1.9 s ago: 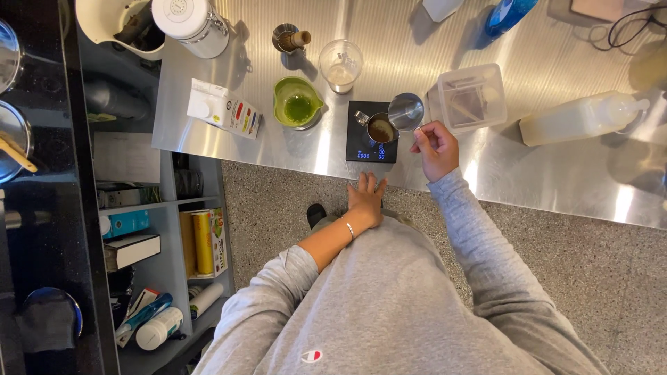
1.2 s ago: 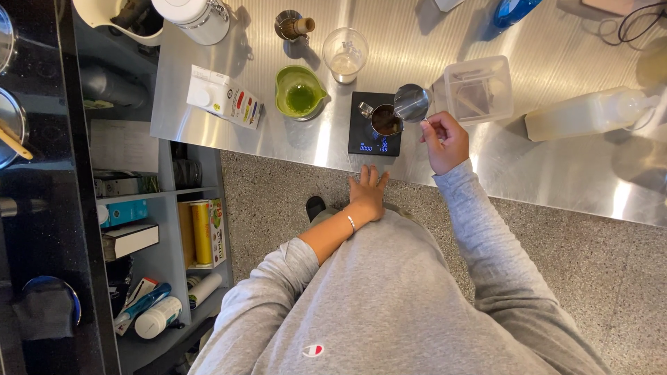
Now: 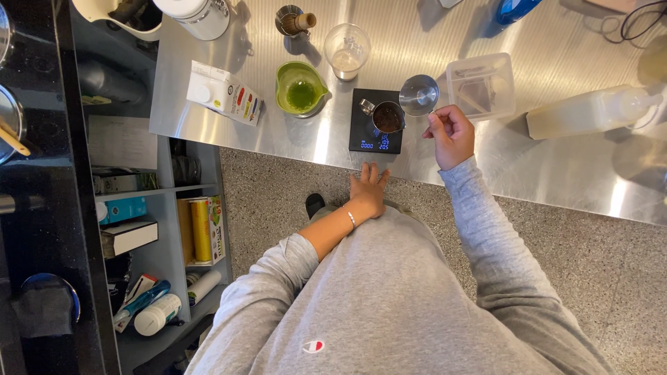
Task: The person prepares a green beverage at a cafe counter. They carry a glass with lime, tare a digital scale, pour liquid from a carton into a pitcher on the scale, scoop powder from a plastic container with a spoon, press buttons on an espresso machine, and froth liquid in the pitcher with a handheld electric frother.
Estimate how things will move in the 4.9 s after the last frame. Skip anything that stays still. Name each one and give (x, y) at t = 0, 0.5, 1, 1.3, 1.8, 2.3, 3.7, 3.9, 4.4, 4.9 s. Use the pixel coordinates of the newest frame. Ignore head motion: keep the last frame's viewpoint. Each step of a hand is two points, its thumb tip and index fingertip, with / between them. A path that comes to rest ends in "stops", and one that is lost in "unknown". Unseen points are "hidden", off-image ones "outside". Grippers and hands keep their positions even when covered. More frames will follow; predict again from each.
small steel measuring cup: (419, 95) (413, 100) (415, 98) (421, 94) (413, 102) (428, 94) (469, 190) stops
steel pitcher with handle: (387, 118) (387, 118) (387, 118) (387, 118) (387, 118) (387, 118) (373, 125) (420, 157) (617, 260) outside
left hand: (384, 208)/(386, 168) (385, 208)/(386, 168) (385, 209)/(386, 168) (384, 209)/(387, 169) (384, 208)/(387, 169) (384, 209)/(387, 169) (355, 127)/(341, 136) (398, 156)/(382, 164) (592, 254)/(567, 259) outside
right hand: (431, 116)/(433, 121) (425, 120)/(430, 123) (428, 118)/(432, 122) (436, 114)/(437, 119) (425, 120)/(432, 122) (442, 113)/(442, 119) (427, 178)/(427, 171) (462, 199)/(457, 193) (565, 295)/(555, 290) outside

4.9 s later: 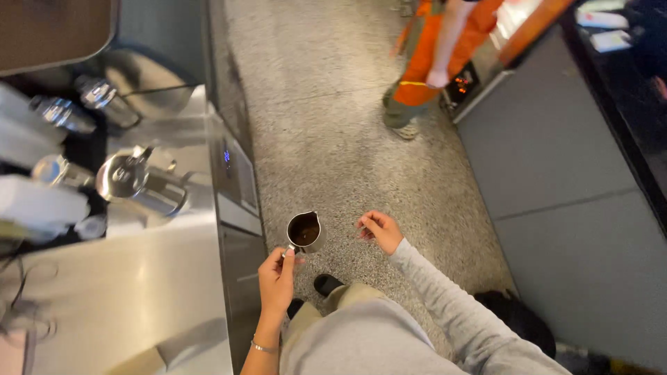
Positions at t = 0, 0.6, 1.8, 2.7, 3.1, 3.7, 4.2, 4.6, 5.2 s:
steel pitcher with handle: (305, 231) (339, 248) (208, 298) (13, 346) outside outside outside (10, 310) (21, 294)
left hand: (292, 249)/(294, 263) (317, 256)/(316, 269) (201, 326)/(211, 340) (45, 365)/(68, 361) (38, 339)/(55, 329) (38, 343)/(58, 333) (25, 332)/(43, 325) (40, 320)/(63, 315) (42, 305)/(64, 314)
right hand: (364, 218)/(360, 223) (402, 264)/(396, 265) (304, 226)/(301, 230) outside outside outside outside outside outside

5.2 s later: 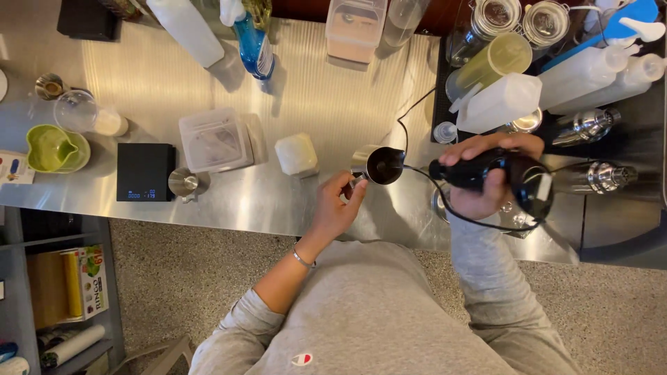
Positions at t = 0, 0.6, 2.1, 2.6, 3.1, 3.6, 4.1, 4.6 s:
steel pitcher with handle: (379, 165) (376, 152) (373, 143) (367, 136) (367, 140) (372, 142) stops
black handheld electric frother: (495, 177) (446, 215) (461, 220) (458, 216) (462, 220) (472, 231) (476, 229) (465, 217)
left hand: (366, 182)/(353, 192) (363, 173)/(349, 180) (358, 165)/(345, 172) (350, 161)/(340, 169) (350, 161)/(339, 170) (353, 163)/(341, 170) stops
right hand: (501, 170)/(509, 143) (416, 202)/(444, 180) (427, 207)/(452, 176) (416, 201)/(442, 173) (416, 199)/(443, 173) (423, 212)/(451, 183) (430, 209)/(452, 180) (430, 205)/(433, 170)

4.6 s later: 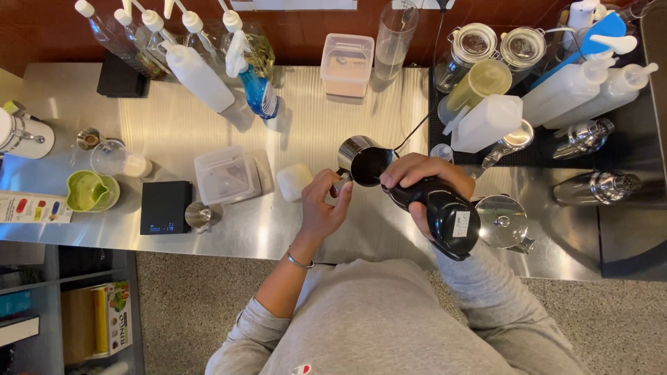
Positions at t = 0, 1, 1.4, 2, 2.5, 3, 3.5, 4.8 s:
steel pitcher with handle: (366, 161) (365, 160) (369, 157) (367, 156) (366, 156) (362, 153) (342, 123) (347, 128)
black handheld electric frother: (438, 211) (424, 240) (416, 258) (416, 256) (411, 256) (434, 201) (413, 201) (400, 216)
left hand: (351, 182)/(340, 189) (352, 181)/(341, 187) (352, 180)/(346, 183) (352, 180)/(341, 186) (350, 179)/(341, 186) (349, 172)/(339, 180) (328, 151)/(319, 158) (333, 153)/(324, 161)
right hand: (409, 205)/(411, 175) (392, 242)/(398, 211) (382, 259)/(390, 228) (386, 257)/(392, 228) (374, 253)/(385, 228) (401, 185)/(409, 168) (380, 210)/(416, 166) (365, 203)/(394, 186)

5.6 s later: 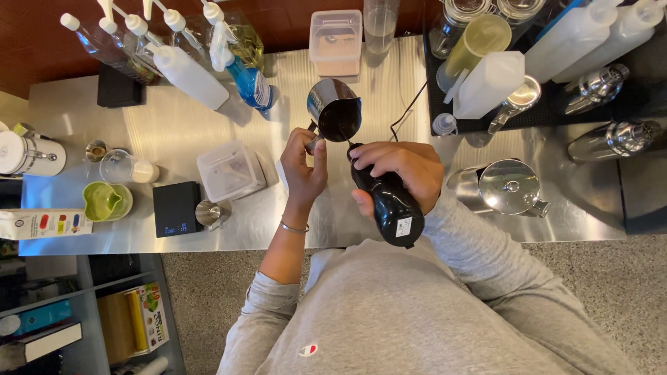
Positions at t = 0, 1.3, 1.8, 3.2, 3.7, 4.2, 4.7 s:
steel pitcher with handle: (335, 109) (337, 114) (337, 114) (340, 115) (341, 116) stops
black handheld electric frother: (389, 199) (398, 196) (398, 198) (403, 216) stops
right hand: (351, 188)/(376, 171) (362, 184)/(391, 164) (362, 189)/(390, 167) (362, 210)/(390, 188) stops

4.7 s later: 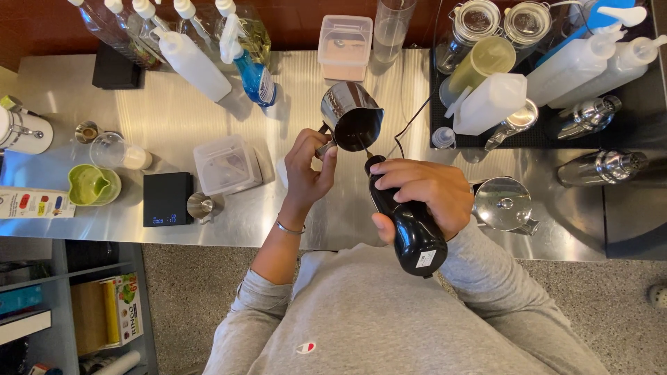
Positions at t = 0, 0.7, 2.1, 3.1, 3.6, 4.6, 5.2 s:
steel pitcher with handle: (352, 118) (352, 117) (352, 119) (353, 118) (349, 119) (353, 122) (363, 129)
right hand: (368, 210)/(399, 192) (363, 214)/(392, 197) (370, 215)/(403, 194) (368, 218)/(399, 195) (377, 218)/(409, 195) (373, 211)/(404, 190) (382, 199)/(414, 185)

